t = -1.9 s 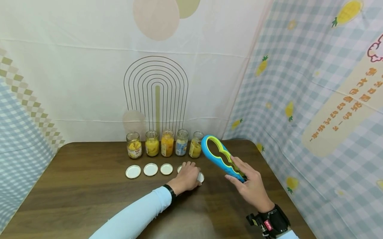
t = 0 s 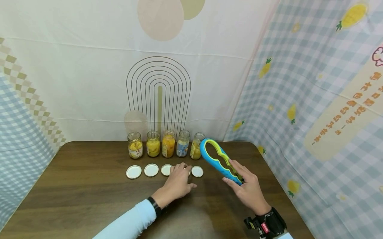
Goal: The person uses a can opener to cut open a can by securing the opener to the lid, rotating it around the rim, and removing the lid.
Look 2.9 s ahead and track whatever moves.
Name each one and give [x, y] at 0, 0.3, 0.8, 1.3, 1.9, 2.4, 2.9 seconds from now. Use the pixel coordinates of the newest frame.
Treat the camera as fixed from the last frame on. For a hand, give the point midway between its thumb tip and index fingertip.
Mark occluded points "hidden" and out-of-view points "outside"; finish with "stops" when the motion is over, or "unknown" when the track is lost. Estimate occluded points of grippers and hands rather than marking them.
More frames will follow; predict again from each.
blue and green jar opener: [222, 161] [222, 161] [224, 164] [229, 166] [231, 166] [226, 162] [224, 159]
left hand: [196, 175] [186, 179] [172, 181] [173, 184] [171, 187] [169, 189] [168, 190]
right hand: [228, 169] [228, 169] [231, 170] [235, 172] [237, 170] [230, 166] [227, 165]

